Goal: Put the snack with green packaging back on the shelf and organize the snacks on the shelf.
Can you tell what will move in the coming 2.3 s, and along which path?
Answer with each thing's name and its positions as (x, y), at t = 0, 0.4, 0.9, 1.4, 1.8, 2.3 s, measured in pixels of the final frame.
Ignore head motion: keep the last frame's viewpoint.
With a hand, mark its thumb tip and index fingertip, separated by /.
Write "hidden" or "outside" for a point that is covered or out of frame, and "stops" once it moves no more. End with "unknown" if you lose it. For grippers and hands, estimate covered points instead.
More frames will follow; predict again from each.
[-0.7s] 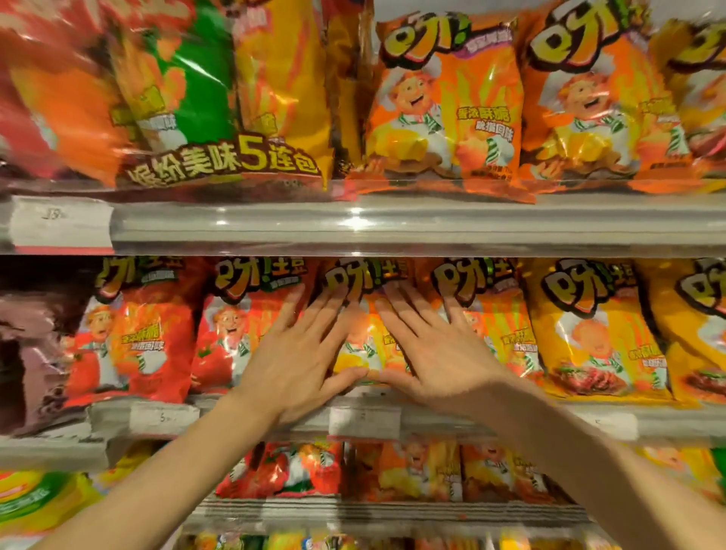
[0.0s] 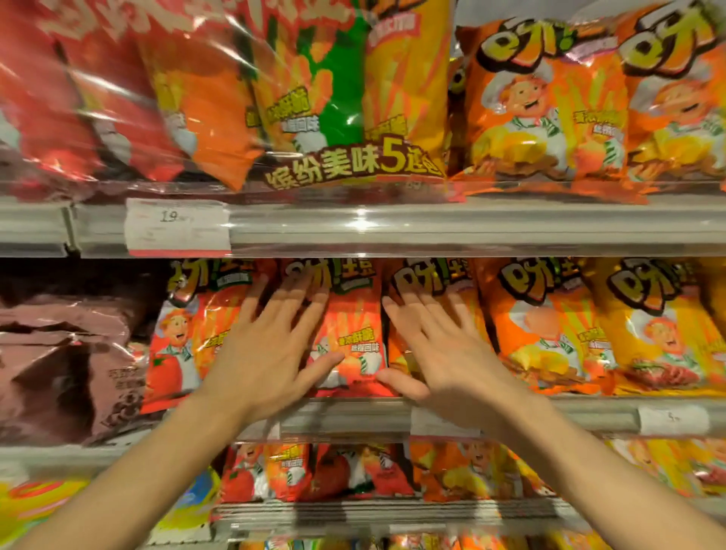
red tomato-flavor snack bag: (204, 329) (204, 329) (204, 329) (227, 331) stops
left hand: (339, 350)/(317, 293) (317, 362)/(289, 314) (321, 364)/(301, 303) (233, 325)/(223, 276) (240, 331)/(221, 278) (224, 335)/(218, 289)
right hand: (376, 366)/(386, 293) (341, 381)/(349, 301) (339, 381)/(350, 307) (261, 369)/(279, 298) (237, 381)/(246, 308) (240, 380)/(251, 307)

